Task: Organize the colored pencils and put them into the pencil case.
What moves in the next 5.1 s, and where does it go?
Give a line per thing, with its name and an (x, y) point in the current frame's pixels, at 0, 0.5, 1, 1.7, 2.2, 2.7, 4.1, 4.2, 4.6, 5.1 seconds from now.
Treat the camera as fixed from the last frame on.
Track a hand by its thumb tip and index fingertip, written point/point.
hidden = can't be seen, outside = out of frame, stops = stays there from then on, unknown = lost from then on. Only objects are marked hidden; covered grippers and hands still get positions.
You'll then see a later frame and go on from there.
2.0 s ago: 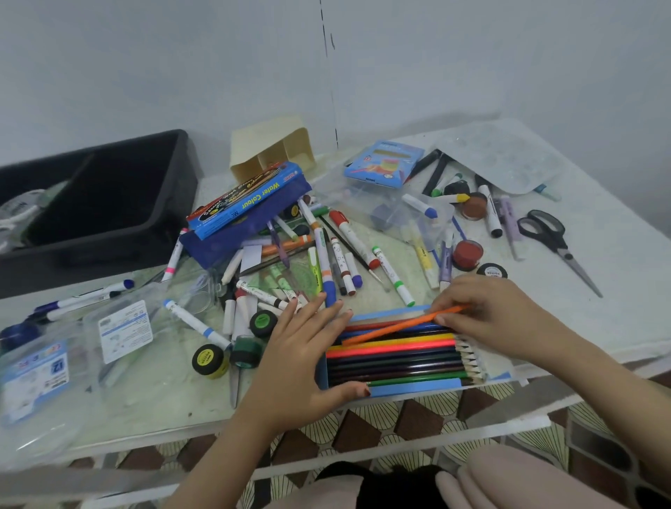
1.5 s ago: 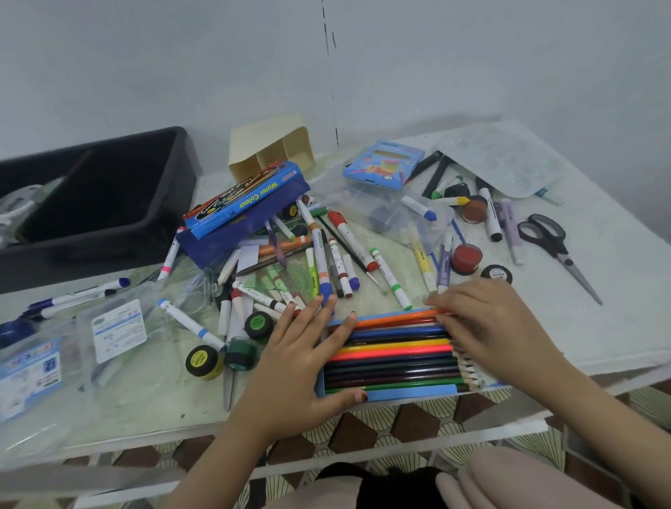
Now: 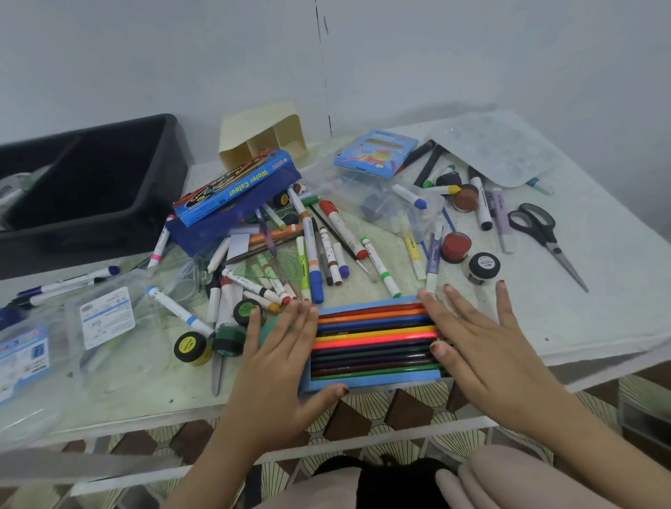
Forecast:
orange colored pencil: (375, 313) (377, 318) (369, 319) (381, 306) (399, 277) (472, 214) (481, 234) (482, 232) (463, 243) (437, 260)
blue tray of colored pencils: (377, 343) (381, 345) (378, 347) (390, 333) (404, 305) (471, 239) (480, 260) (482, 258) (465, 271) (444, 288)
light blue neon pencil box: (376, 152) (376, 152) (376, 152) (376, 152) (376, 152) (385, 146) (329, 244) (327, 252) (314, 268) (293, 283)
left hand: (345, 376)/(315, 308) (344, 378)/(324, 313) (342, 389)/(324, 313) (260, 230)/(251, 196) (243, 196)/(228, 179) (382, 155)/(372, 139) (320, 291)/(340, 213) (317, 299)/(335, 214) (304, 318)/(322, 224) (285, 331)/(310, 240)
right hand: (431, 334)/(420, 293) (460, 320)/(435, 305) (405, 402)/(383, 307) (401, 372)/(384, 314) (416, 346)/(401, 284) (471, 272)/(470, 229) (485, 296)/(478, 247) (486, 296)/(478, 245) (471, 311)/(459, 252) (456, 331)/(443, 263)

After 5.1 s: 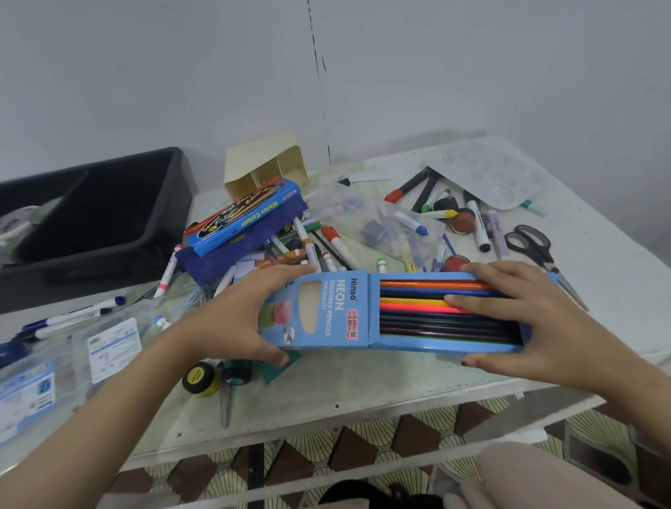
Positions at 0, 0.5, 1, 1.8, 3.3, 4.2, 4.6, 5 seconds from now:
orange colored pencil: (440, 284) (430, 298) (414, 310) (415, 311) hidden hidden hidden hidden
blue tray of colored pencils: (449, 312) (439, 325) (424, 341) (416, 341) (411, 358) (419, 353) hidden hidden
light blue neon pencil box: (302, 311) (287, 325) (276, 329) (301, 348) (333, 358) (347, 351) (354, 355) (331, 333)
left hand: (293, 358)/(316, 267) (273, 375)/(307, 291) (253, 373)/(293, 287) (290, 405)/(314, 296) (325, 405)/(338, 310) (331, 399)/(339, 302) (337, 426)/(350, 301) (297, 312)/(315, 286)
right hand: (463, 354)/(446, 286) (458, 365)/(434, 298) (444, 383)/(418, 314) (426, 384)/(405, 313) (444, 409)/(419, 326) (398, 413)/(386, 290) (395, 397)/(371, 315) (385, 358)/(371, 272)

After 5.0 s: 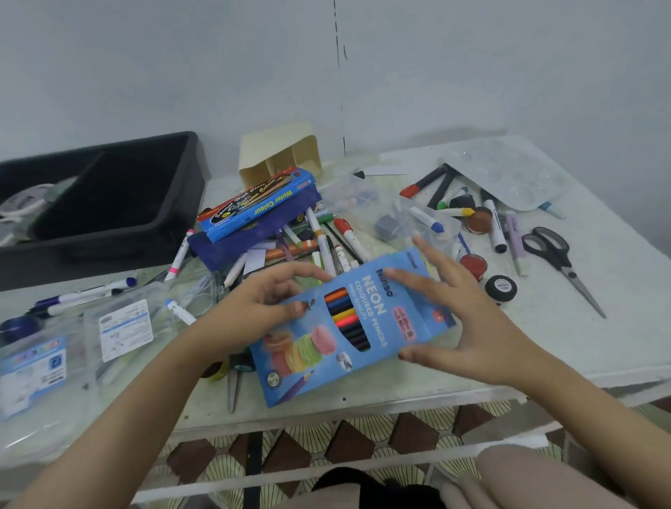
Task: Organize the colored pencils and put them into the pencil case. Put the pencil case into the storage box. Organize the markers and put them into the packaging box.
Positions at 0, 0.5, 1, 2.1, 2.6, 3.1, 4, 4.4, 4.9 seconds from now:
light blue neon pencil box: (346, 325) (280, 254) (185, 221) (147, 214) (136, 220) (135, 213) stops
red and blue water colour box: (257, 204) (257, 204) (257, 204) (257, 204) (257, 204) (266, 204) (274, 203) (248, 252) (287, 260)
clear hinged color pen case: (86, 362) (86, 362) (86, 362) (86, 362) (86, 362) (86, 362) (141, 322) (138, 304) (138, 304)
left hand: (309, 303)/(329, 278) (234, 262)/(242, 236) (70, 227)/(59, 189) (39, 241)/(23, 213) (35, 242)/(22, 213) (54, 234)/(66, 217) (170, 277)/(182, 236) (184, 235)/(191, 215) (254, 243)/(257, 224)
right hand: (398, 354)/(387, 266) (307, 262)/(301, 240) (195, 217)/(186, 189) (140, 198)/(149, 190) (120, 219)/(139, 207) (222, 197)/(221, 186) (263, 203)/(270, 192) (244, 250)/(244, 233) (302, 258)/(297, 241)

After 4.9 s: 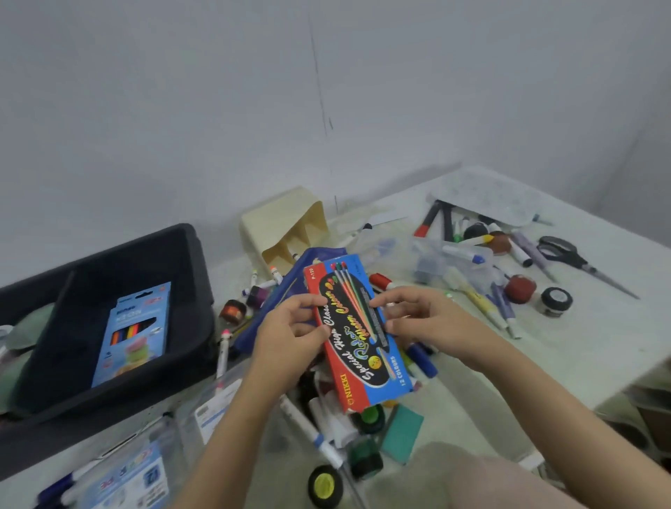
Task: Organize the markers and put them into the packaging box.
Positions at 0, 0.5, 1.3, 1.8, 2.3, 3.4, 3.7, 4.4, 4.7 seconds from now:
red and blue water colour box: (358, 331) (346, 314) (359, 308) stops
clear ribbed plastic tray: (362, 244) (362, 244) (363, 231) (395, 156) (498, 263) (519, 388) (524, 393) (537, 392) (537, 392)
yellow-tipped white crayon: (476, 240) (476, 240) (476, 240) (476, 240) (476, 240) (476, 240) (476, 240) (474, 241) (517, 231)
left hand: (326, 324)/(326, 303) (330, 293)/(332, 270) (374, 216)/(362, 218) (378, 161)/(380, 141) (458, 257)/(475, 241) (531, 443)/(483, 370) (529, 444)/(483, 368) (472, 272)/(467, 251) (462, 223)/(463, 216)
right hand: (385, 324)/(372, 308) (479, 263)/(464, 260) (510, 246)/(500, 242) (511, 243)/(504, 234) (533, 229)/(529, 201) (561, 351)/(556, 337) (559, 354)/(560, 345) (492, 243)/(486, 238) (526, 231)/(523, 229)

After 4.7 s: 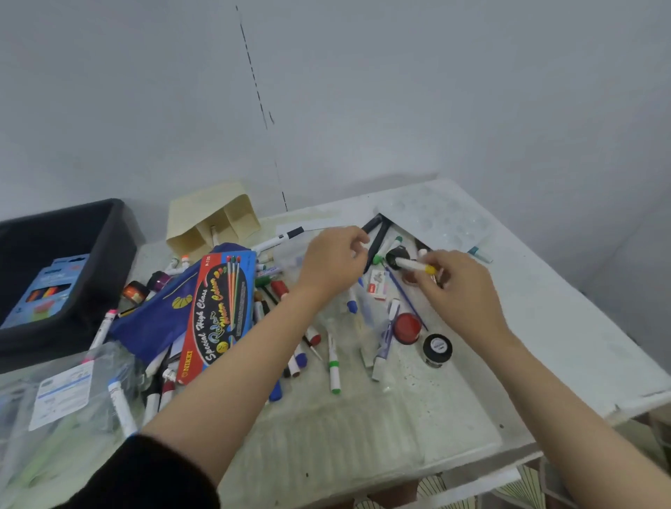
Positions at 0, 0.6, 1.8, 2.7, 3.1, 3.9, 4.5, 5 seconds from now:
clear ribbed plastic tray: (330, 443) (330, 443) (330, 443) (352, 437) (352, 435) (335, 437) stops
yellow-tipped white crayon: (415, 265) (447, 290) (405, 436) (401, 420) (400, 422) (400, 416) stops
light green-tipped white crayon: (385, 252) (381, 236) (364, 409) (389, 420) stops
translucent plastic box: (341, 299) (341, 299) (341, 299) (341, 299) (341, 299) (321, 283) (297, 281) (310, 289)
left hand: (360, 246)/(368, 239) (374, 235)/(376, 231) (364, 397)/(358, 385) (393, 406)/(386, 370) (393, 416)/(393, 393) (370, 275)/(365, 245) (343, 269)/(350, 251) (335, 284)/(340, 266)
right hand: (418, 268)/(417, 265) (444, 294)/(446, 282) (393, 427)/(382, 401) (395, 430)/(381, 380) (395, 432)/(380, 386) (432, 293)/(436, 263) (405, 236)/(388, 233) (412, 227)/(412, 228)

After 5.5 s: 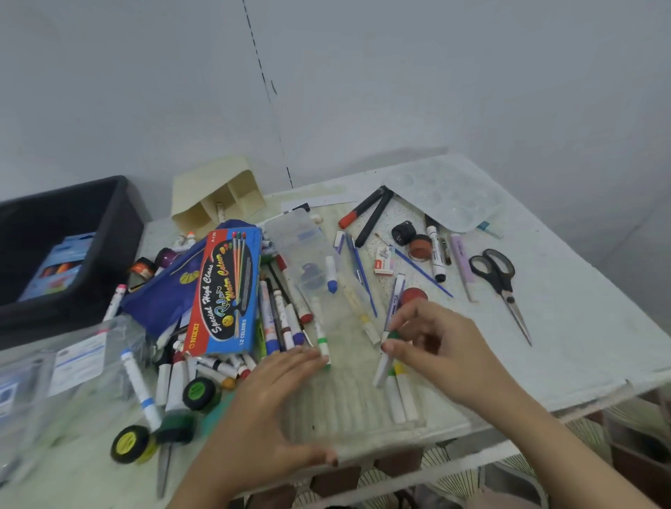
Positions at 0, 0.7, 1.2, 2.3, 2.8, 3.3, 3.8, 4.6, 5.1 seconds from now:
clear ribbed plastic tray: (346, 404) (335, 405) (338, 420) (338, 420) (338, 420) (344, 417) (348, 415) (334, 402) (336, 391)
dark green-tipped white crayon: (386, 359) (382, 401) (383, 402) (363, 403) stops
blue-tipped white crayon: (331, 274) (331, 274) (331, 278) (375, 395) (372, 397) (373, 403) (373, 406) (353, 393) (353, 393)
translucent plastic box: (315, 268) (315, 268) (315, 268) (315, 268) (315, 268) (315, 268) (315, 268) (313, 258) (351, 239)
left hand: (345, 457)/(335, 357) (344, 429)/(326, 363) (323, 270)/(345, 265) (383, 382)/(377, 360) (372, 407)/(363, 365) (371, 434)/(352, 370) (372, 433)/(348, 368) (329, 437)/(313, 370) (280, 375)/(281, 351)
right hand: (381, 345)/(393, 333) (362, 384)/(369, 357) (366, 394)/(361, 347) (382, 411)/(369, 357) (371, 378)/(361, 349) (369, 408)/(364, 377) (373, 409)/(373, 386) (320, 297)/(335, 235) (350, 280)/(345, 238)

